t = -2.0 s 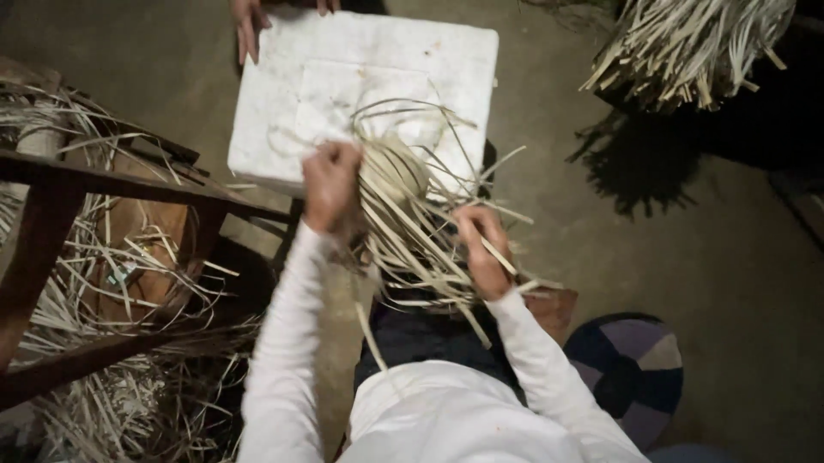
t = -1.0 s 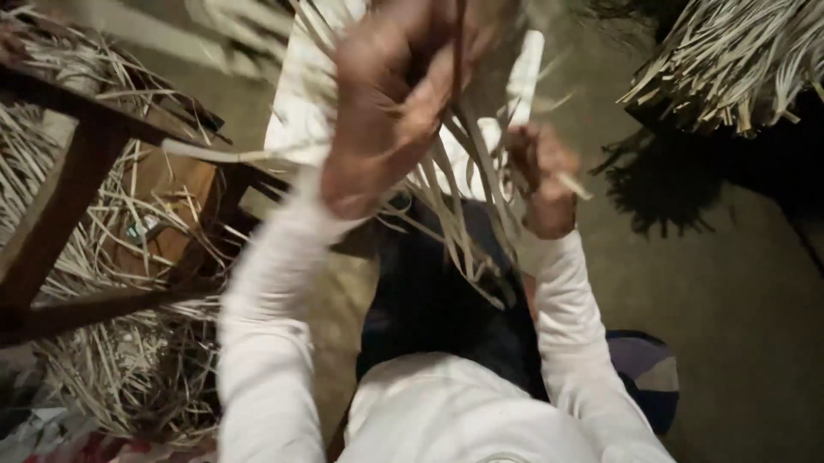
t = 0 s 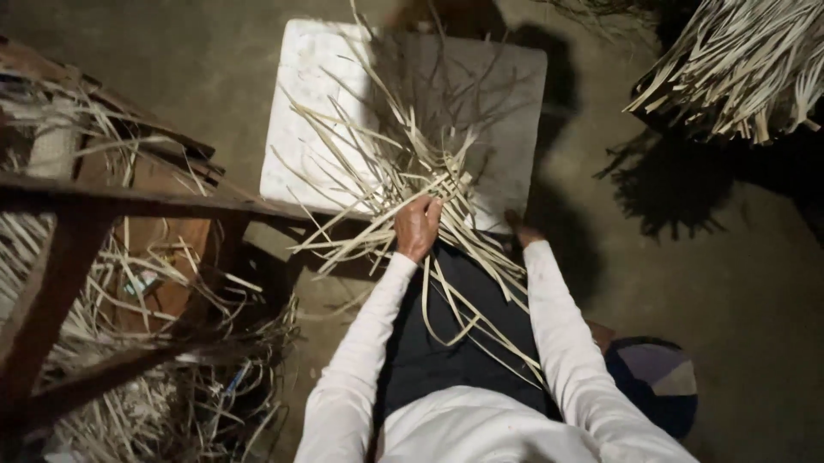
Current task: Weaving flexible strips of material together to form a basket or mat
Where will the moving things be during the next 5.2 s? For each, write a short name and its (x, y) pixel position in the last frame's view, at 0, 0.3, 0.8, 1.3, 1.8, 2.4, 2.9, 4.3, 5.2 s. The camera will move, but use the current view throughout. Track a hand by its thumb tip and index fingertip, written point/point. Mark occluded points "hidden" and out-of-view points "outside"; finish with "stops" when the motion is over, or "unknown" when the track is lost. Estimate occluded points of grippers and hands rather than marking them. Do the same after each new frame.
partly woven straw basket: (429, 174) (437, 173) (454, 179) (473, 178) (461, 177) (459, 166) (453, 174) (455, 178) (458, 184)
white foam box: (403, 126) (409, 134) (428, 133) (434, 139) stops
left hand: (438, 201)/(436, 207) (447, 208)/(445, 212) (466, 214)/(463, 215) (482, 214)/(480, 216) (471, 213)/(472, 214) (464, 206)/(463, 206) (458, 209)/(460, 212) (466, 218)/(462, 222) (476, 217)/(470, 222)
right hand: (512, 228)/(521, 226) (512, 223)/(524, 217) (531, 232)/(541, 228) (493, 226)/(494, 217) (485, 222)/(491, 228) (475, 203)/(480, 193) (467, 236)/(479, 224) (477, 221)/(481, 206) (476, 239)/(487, 223)

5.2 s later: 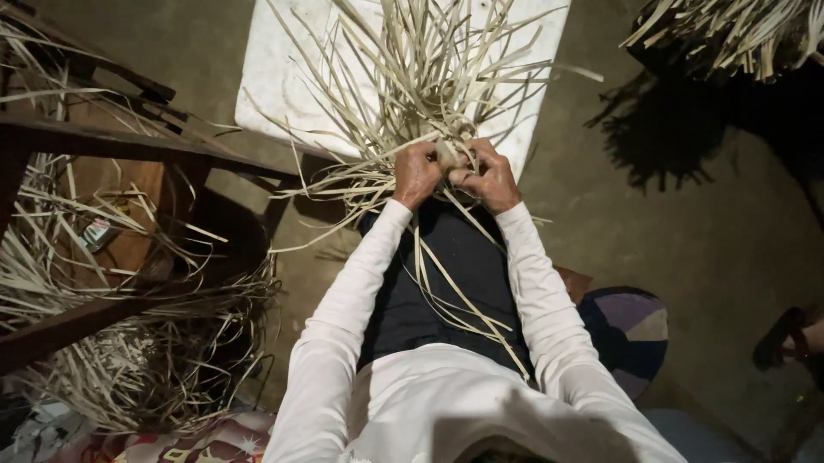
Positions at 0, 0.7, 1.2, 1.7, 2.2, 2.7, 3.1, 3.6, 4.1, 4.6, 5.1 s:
partly woven straw basket: (429, 116) (432, 113) (431, 112) (429, 109) (428, 111) (428, 110) (429, 117) (423, 114) (424, 133) (425, 125) (426, 121)
left hand: (449, 154)/(443, 160) (440, 154)/(434, 161) (448, 152)/(440, 156) (442, 148)/(436, 141) (441, 145)/(440, 150) (443, 153)/(439, 152) (447, 158)/(441, 162) (443, 148)/(437, 153) (341, 64)/(323, 77) (436, 160)/(423, 164) (447, 157)/(425, 162)
right hand: (448, 178)/(461, 161) (459, 161)/(464, 164) (452, 151)/(466, 141) (455, 147)/(458, 129) (442, 172)/(453, 143) (560, 140)/(630, 116) (496, 156)/(511, 146) (443, 202)/(464, 171) (447, 213)/(460, 219) (437, 214)/(449, 220) (432, 216)/(447, 212)

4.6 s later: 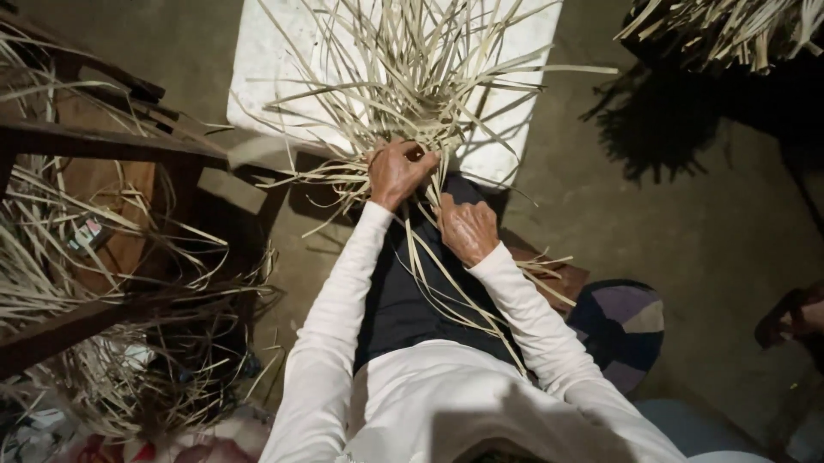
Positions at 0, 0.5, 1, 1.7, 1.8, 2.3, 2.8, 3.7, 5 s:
left hand: (434, 153)/(421, 158) (445, 150)/(423, 156) (439, 152)/(428, 145) (436, 148)/(432, 158) (433, 151)/(428, 160) (440, 154)/(420, 146) (445, 156)/(429, 149) (426, 142)/(416, 140) (444, 141)/(436, 161)
right hand: (436, 209)/(448, 215) (431, 211)/(446, 207) (452, 142)/(445, 132) (423, 78)/(425, 90) (405, 86)/(405, 96) (458, 150)/(457, 146) (448, 153)/(447, 143) (447, 148)/(460, 143) (412, 205)/(419, 180)

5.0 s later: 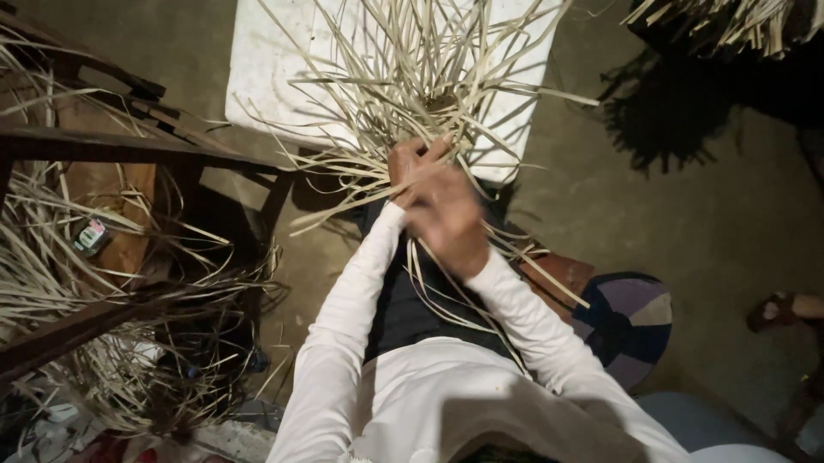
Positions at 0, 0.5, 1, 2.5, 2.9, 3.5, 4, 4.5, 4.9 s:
left hand: (441, 138)/(434, 159) (475, 249)/(466, 251) (434, 163)/(428, 165) (429, 171)/(429, 173) (423, 170)/(427, 167) (429, 173)/(426, 178) (435, 166)/(430, 171) (446, 169)/(442, 172) (445, 166)/(443, 165)
right hand: (406, 208)/(412, 182) (451, 198)/(459, 164) (444, 207)/(448, 174) (435, 168)/(437, 163) (435, 190)/(443, 190) (439, 189)/(452, 184) (445, 187)/(450, 181) (449, 150)/(454, 165) (450, 162)/(455, 146)

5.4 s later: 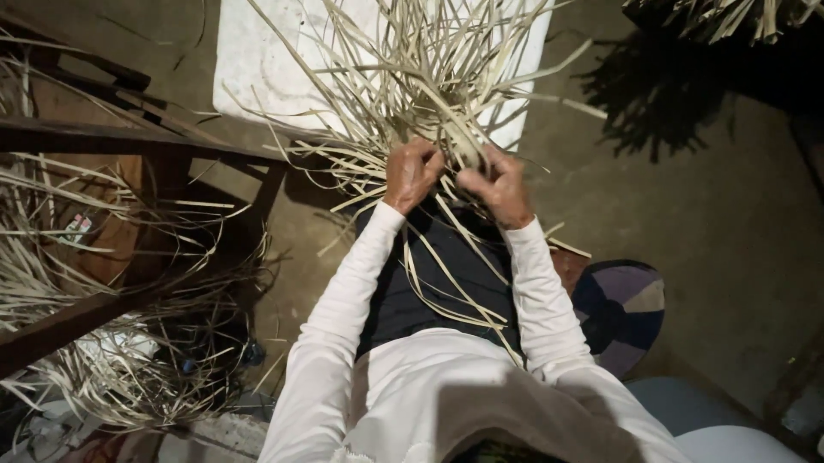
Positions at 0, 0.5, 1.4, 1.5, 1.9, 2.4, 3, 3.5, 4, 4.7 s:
left hand: (441, 154)/(437, 161) (446, 155)/(439, 162) (448, 152)/(439, 162) (450, 157)/(440, 165) (448, 154)/(443, 162) (455, 156)/(452, 154) (451, 154)/(452, 150) (454, 156)/(449, 159) stops
right hand: (446, 174)/(467, 172) (449, 154)/(458, 165) (447, 180)/(459, 171) (460, 175)/(469, 170) (464, 173)/(468, 166) (460, 144)/(470, 137) (459, 162)/(469, 147) (457, 153)/(467, 135) (460, 154)/(469, 134) (524, 180)/(546, 156)

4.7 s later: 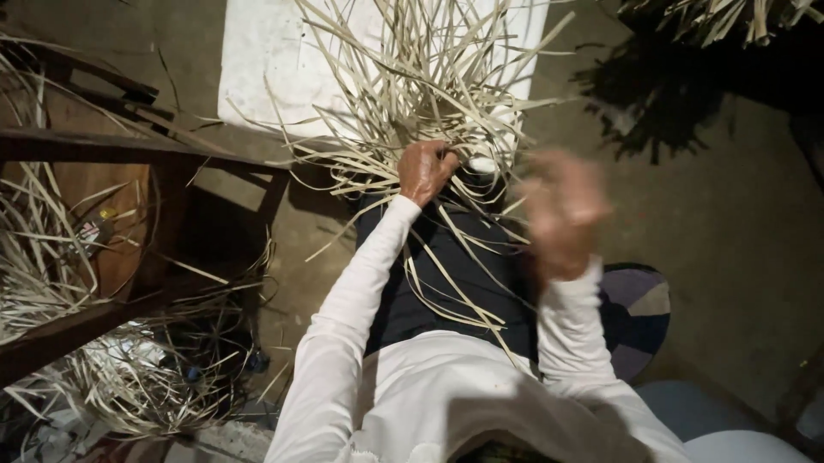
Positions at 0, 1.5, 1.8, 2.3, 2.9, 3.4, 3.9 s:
left hand: (452, 156)/(447, 162) (448, 161)/(431, 173) (451, 156)/(431, 178) (456, 156)/(446, 144) (454, 156)/(443, 154) (455, 155)/(449, 144) (467, 182)/(469, 169)
right hand: (517, 177)/(537, 153) (455, 221)/(467, 193) (459, 241)/(465, 219) (466, 151)/(458, 135) (448, 155)/(459, 153) (387, 245)/(389, 232) (463, 212)/(460, 182)

